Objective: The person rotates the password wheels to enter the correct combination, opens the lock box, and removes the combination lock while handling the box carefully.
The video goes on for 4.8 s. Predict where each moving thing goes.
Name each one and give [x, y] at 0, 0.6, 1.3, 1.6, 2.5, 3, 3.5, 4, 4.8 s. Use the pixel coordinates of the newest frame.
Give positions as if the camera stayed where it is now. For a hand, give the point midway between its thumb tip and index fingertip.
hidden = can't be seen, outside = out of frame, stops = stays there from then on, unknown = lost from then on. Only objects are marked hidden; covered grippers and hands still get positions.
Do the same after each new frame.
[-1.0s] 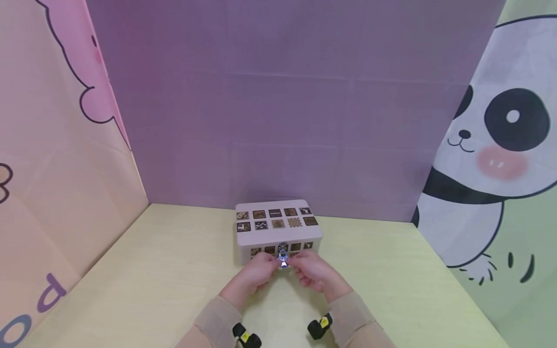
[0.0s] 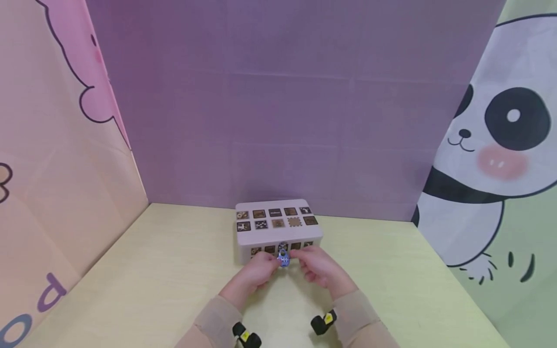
right hand: [291, 256] [295, 248] [288, 258] [286, 260] [286, 262] [287, 261] [287, 261] [294, 250] [301, 243]

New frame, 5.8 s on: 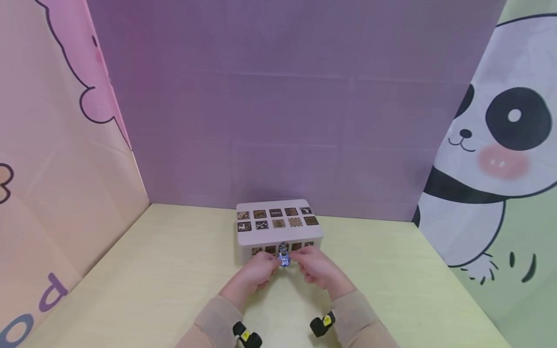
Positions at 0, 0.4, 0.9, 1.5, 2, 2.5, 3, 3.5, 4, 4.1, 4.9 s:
right hand: [290, 256] [288, 261] [287, 263] [288, 263] [287, 263] [293, 255] [299, 245] [297, 246] [295, 256] [293, 257] [288, 261]

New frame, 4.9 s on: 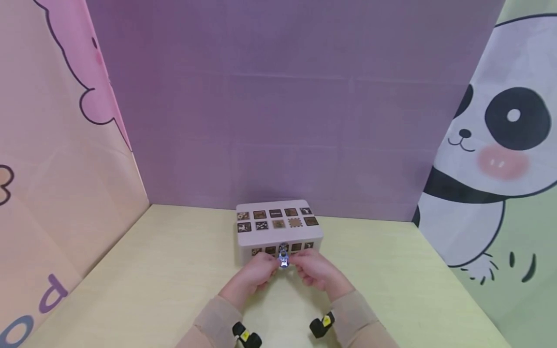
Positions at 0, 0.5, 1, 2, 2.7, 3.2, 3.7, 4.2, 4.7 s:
right hand: [288, 261] [288, 264] [287, 263] [293, 258] [295, 252] [290, 258] stops

